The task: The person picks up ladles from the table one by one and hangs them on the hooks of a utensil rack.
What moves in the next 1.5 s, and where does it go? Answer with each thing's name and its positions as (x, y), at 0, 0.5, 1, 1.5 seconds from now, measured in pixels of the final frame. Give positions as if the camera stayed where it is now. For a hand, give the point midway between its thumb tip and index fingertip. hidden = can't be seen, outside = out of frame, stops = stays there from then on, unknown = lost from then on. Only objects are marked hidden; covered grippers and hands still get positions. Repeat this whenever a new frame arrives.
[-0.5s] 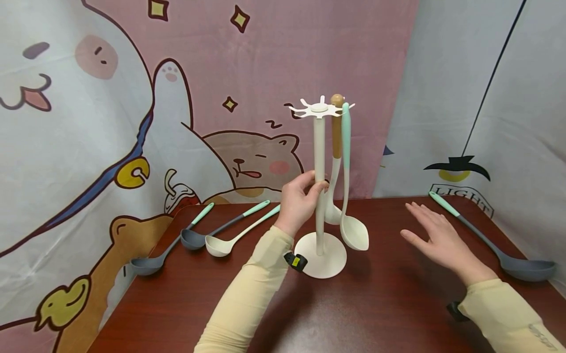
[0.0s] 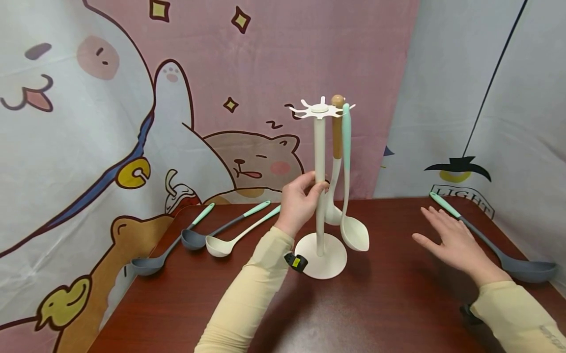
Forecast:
right hand: (424, 223) (441, 224) (454, 225) (463, 226)

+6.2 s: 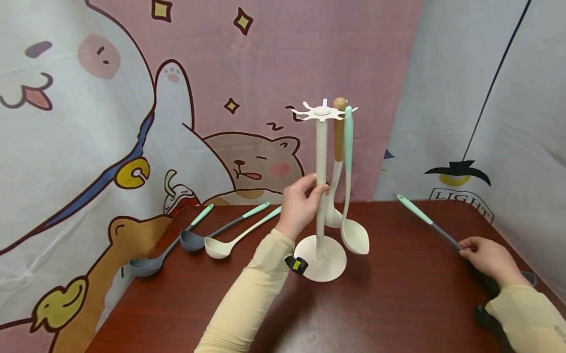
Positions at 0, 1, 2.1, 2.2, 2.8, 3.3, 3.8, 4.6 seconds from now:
grey ladle with mint handle: hidden (432, 230) (413, 204) (412, 202) (403, 193) (395, 187) (381, 189) (365, 194)

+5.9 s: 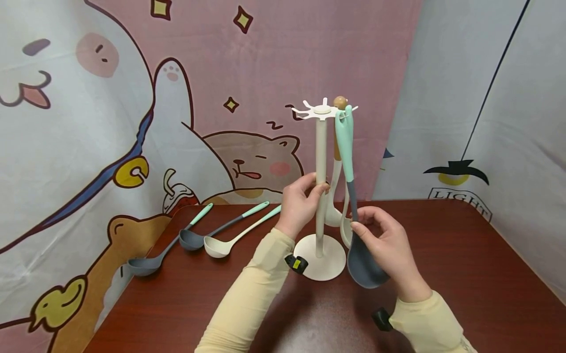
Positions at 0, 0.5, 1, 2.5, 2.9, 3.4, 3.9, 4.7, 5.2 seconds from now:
grey ladle with mint handle: (353, 197) (344, 199) (339, 197) (339, 196) (339, 196) (339, 196) (339, 196) (339, 196) (345, 190)
right hand: (356, 222) (347, 223) (344, 224) (372, 188) (376, 177) (374, 162) (376, 151) (367, 133) (365, 120)

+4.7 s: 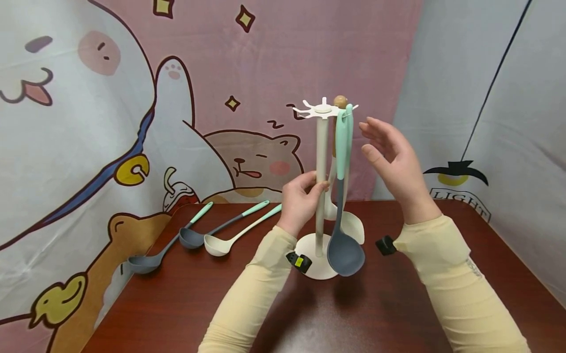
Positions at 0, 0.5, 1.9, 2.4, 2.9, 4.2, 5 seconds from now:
grey ladle with mint handle: (341, 193) (346, 189) (352, 185) stops
left hand: (332, 181) (331, 180) (334, 179) (326, 179) (306, 188) (282, 203) (271, 217)
right hand: (368, 133) (366, 120) (353, 102) stops

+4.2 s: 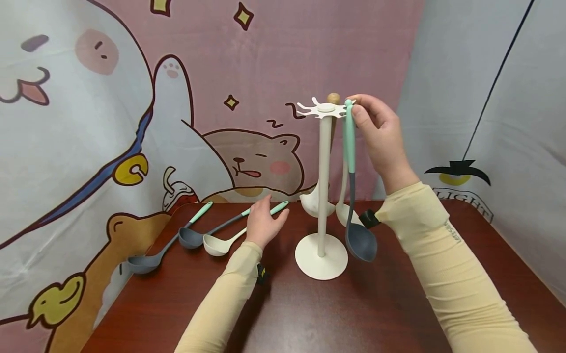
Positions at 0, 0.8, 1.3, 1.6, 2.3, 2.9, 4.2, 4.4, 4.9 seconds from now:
white ladle with mint handle: (244, 230) (244, 230) (244, 230) (244, 230) (250, 228) (253, 226) (273, 206) (274, 203) (279, 196)
left hand: (282, 203) (271, 217) (265, 226) (262, 231) (254, 229) (258, 226) (277, 208) (279, 206) (285, 200)

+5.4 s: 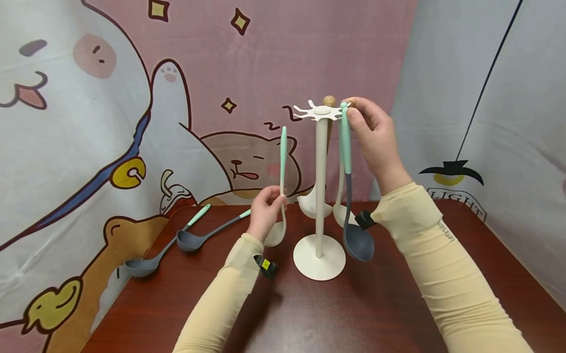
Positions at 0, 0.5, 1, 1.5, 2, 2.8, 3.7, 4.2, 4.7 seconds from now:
white ladle with mint handle: (282, 188) (288, 178) (290, 171) (295, 171) (301, 174) stops
left hand: (288, 194) (293, 185) (297, 179) (302, 180) (307, 184) (288, 186) (273, 200) (261, 203) (253, 205)

